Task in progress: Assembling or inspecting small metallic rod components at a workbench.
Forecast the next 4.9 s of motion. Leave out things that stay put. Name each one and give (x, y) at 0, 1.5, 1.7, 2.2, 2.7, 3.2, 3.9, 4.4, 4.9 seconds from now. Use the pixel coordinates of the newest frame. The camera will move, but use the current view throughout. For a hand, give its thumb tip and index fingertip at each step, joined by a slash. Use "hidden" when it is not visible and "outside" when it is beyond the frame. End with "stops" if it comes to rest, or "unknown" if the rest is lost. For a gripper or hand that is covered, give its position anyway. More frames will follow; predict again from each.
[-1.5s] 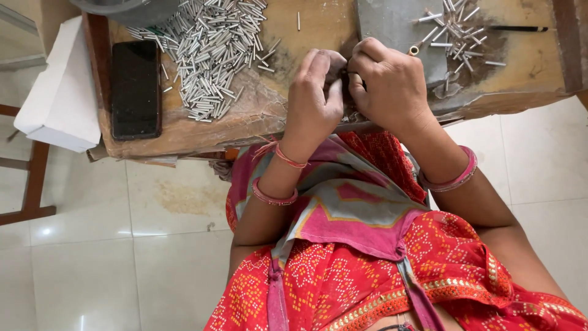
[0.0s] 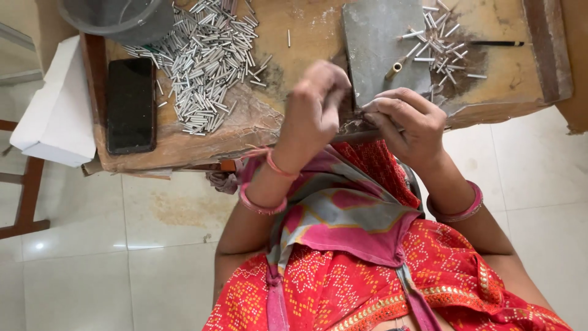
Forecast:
small silver metal tube: (288, 38) hidden (367, 121) (378, 131) (376, 126) (382, 130) (384, 132) (383, 136) (373, 117)
left hand: (330, 91)/(341, 82) (358, 133)/(367, 122) (359, 134)/(370, 125) (369, 135)/(360, 132) (367, 129)/(358, 128) (369, 129)/(367, 131) (375, 131)/(370, 135) (378, 135)/(371, 136) (367, 114)/(359, 124)
right hand: (372, 111)/(373, 105) (380, 130)/(372, 118) (385, 135)/(381, 127) (392, 130)/(390, 126) (380, 132)/(381, 109) (389, 130)/(390, 120) (389, 133)/(397, 128) (386, 135)/(394, 131) (378, 121)/(381, 115)

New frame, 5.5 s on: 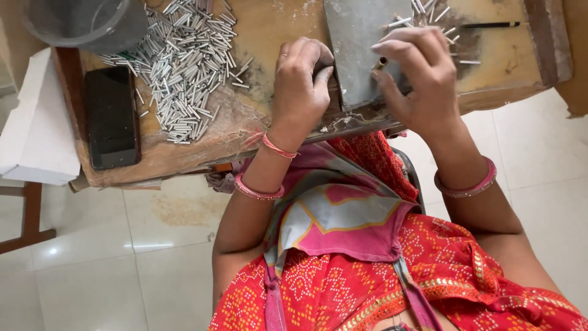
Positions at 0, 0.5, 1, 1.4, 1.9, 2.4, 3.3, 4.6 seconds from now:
left hand: (329, 68)/(326, 60) (286, 33)/(315, 23) (315, 81)/(316, 65) (322, 87)/(322, 79) (343, 95)/(341, 93) (343, 102)/(340, 102) (351, 95)/(355, 88) (370, 116)/(359, 113)
right hand: (382, 64)/(391, 49) (348, 74)/(347, 70) (331, 78)/(331, 72) (341, 81)/(344, 71) (360, 114)/(353, 114) (351, 106)/(356, 97) (374, 88)/(370, 86) (396, 108)/(393, 106)

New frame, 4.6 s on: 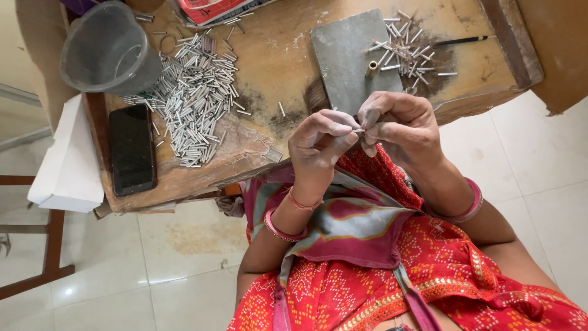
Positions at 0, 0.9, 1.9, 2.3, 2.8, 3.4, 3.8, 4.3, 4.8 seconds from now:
small silver metal tube: (357, 131) (352, 125) (358, 126) (361, 126) (355, 130) (355, 135) (353, 117) hidden hidden
left hand: (355, 136)/(343, 134) (351, 132)/(340, 131) (353, 127)/(344, 128) (355, 130)/(348, 131) (353, 128)/(344, 131) (350, 131)/(343, 137) (359, 127)/(348, 113) (300, 84)/(317, 58) (301, 96)/(300, 87)
right hand: (376, 127)/(372, 125) (372, 125)/(369, 118) (365, 126)/(367, 119) (364, 128)/(373, 118) (359, 132)/(369, 125) (361, 134)/(368, 126) (368, 124)/(366, 117) (351, 96)/(348, 92) (324, 107)/(323, 101)

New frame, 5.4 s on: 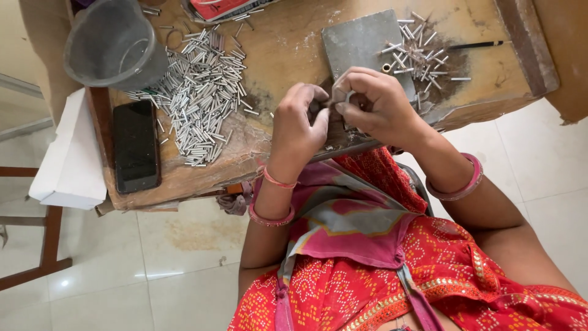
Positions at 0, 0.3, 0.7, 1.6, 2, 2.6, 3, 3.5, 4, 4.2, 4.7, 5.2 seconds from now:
small silver metal tube: (272, 115) (272, 115) (272, 115) hidden hidden (352, 122) (362, 128) (363, 125) (370, 129) (367, 128) (367, 131) (351, 118)
left hand: (324, 112)/(322, 100) (349, 125)/(346, 115) (334, 121)/(334, 119) (338, 112)/(339, 105) (346, 122)/(349, 115) (348, 131)/(341, 129) (358, 134)/(345, 130) (360, 131)/(347, 129) (362, 130)/(353, 129) (363, 131)/(353, 130) (361, 132)/(355, 136) (352, 125)/(342, 128)
right hand: (342, 107)/(341, 97) (356, 120)/(350, 121) (345, 127)/(344, 114) (358, 117)/(356, 113) (367, 114)/(362, 113) (379, 129)/(378, 125) (377, 127)/(374, 124) (378, 128)/(373, 109) (379, 127)/(379, 119) (376, 126)/(380, 119) (372, 131)/(375, 126) (359, 132)/(360, 122)

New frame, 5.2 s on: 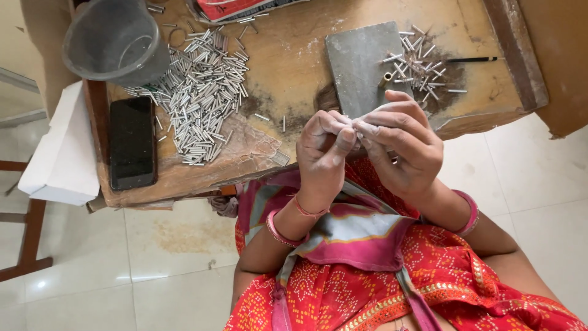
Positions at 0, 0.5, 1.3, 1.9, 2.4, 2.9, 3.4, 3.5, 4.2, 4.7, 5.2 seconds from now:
small silver metal tube: (284, 122) (284, 122) (284, 122) hidden hidden hidden hidden hidden hidden (335, 130) (344, 135)
tuft of brown bristles: hidden hidden hidden hidden (345, 122) (346, 129) (303, 116) (318, 120) (333, 126) (344, 130) hidden
left hand: (353, 131)/(344, 134) (372, 140)/(323, 80) (284, 84)/(315, 65) (323, 121)/(321, 113) (342, 132)/(343, 110) (336, 127)/(335, 125) (295, 117)/(292, 117) (307, 121)/(304, 121) (291, 124)/(287, 119) (334, 129)/(334, 122) (340, 143)/(342, 138)
right hand: (360, 137)/(361, 128) (399, 75)/(408, 65) (334, 121)/(331, 110) (331, 119)/(332, 111) (357, 125)/(351, 121) (350, 130)/(355, 123) (336, 124)/(334, 112) (335, 133)/(332, 114) (348, 131)/(347, 122) (351, 131)/(347, 128) (362, 138)/(352, 131)

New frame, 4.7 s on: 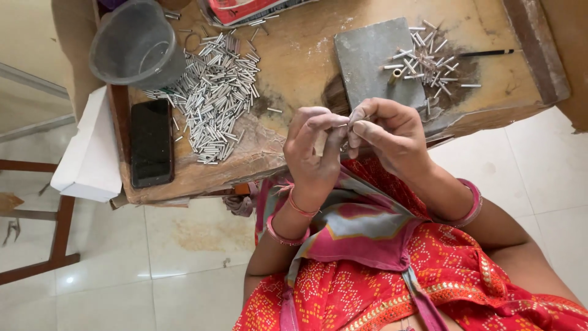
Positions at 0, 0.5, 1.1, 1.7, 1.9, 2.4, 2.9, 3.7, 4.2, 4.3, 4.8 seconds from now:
small silver metal tube: (342, 126) (351, 131) (361, 136) (359, 128) (360, 129) (369, 132) (371, 128) (353, 112) hidden hidden hidden
left hand: (341, 125)/(341, 118) (346, 139)/(348, 133) (357, 142)/(347, 138) (356, 136)/(345, 134) (357, 135)/(347, 132) (362, 132)/(354, 134) (365, 133)/(357, 133) (352, 118)/(347, 126) (371, 132)/(329, 79) (339, 103)/(325, 67) (319, 96)/(321, 88)
right hand: (358, 127)/(355, 124) (369, 134)/(359, 127) (381, 139)/(379, 136) (370, 130)/(366, 119) (372, 135)/(370, 116) (375, 133)/(378, 125) (374, 131)/(382, 122) (362, 121)/(362, 112) (406, 71)/(413, 65) (378, 90)/(380, 87) (341, 112)/(339, 104)

